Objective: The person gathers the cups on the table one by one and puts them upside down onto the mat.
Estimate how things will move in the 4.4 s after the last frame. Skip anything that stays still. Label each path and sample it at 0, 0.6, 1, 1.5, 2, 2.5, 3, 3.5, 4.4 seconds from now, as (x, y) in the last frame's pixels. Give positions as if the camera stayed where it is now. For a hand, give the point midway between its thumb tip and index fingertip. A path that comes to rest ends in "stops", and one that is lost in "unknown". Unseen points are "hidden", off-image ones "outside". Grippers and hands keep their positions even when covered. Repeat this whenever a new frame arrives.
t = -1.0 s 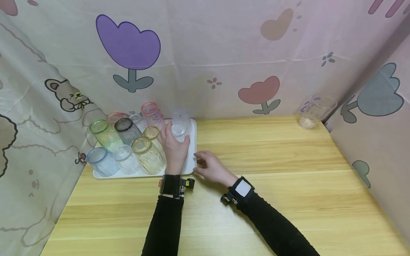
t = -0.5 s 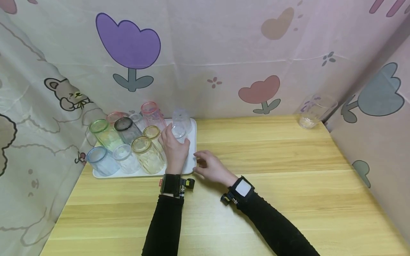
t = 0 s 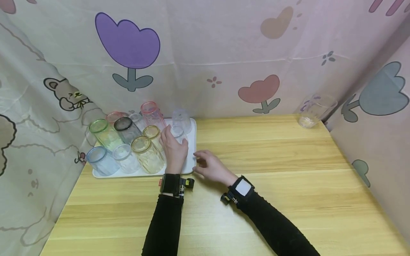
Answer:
tall clear glass cup: (316, 112) (316, 112) (316, 112) (316, 112) (316, 112) (316, 112) (316, 111) (317, 113) (288, 120)
left hand: (178, 133) (179, 128) (190, 128) (202, 144) (198, 149) (198, 151) stops
right hand: (195, 163) (202, 151) (224, 129) (262, 114) (311, 114) (330, 112) (330, 105) (326, 107) (302, 113)

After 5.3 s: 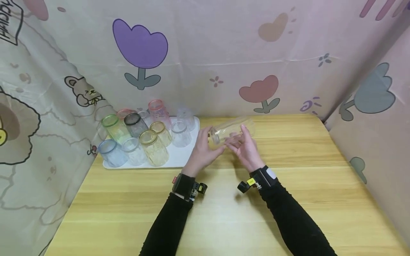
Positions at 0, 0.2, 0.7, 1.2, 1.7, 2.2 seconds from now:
tall clear glass cup: (231, 132) (227, 133) (211, 138) (187, 136) (182, 144) (182, 146)
left hand: (221, 137) (221, 137) (209, 139) (187, 132) (183, 137) (183, 140)
right hand: (242, 128) (234, 132) (226, 133) (224, 144) (206, 153) (200, 156)

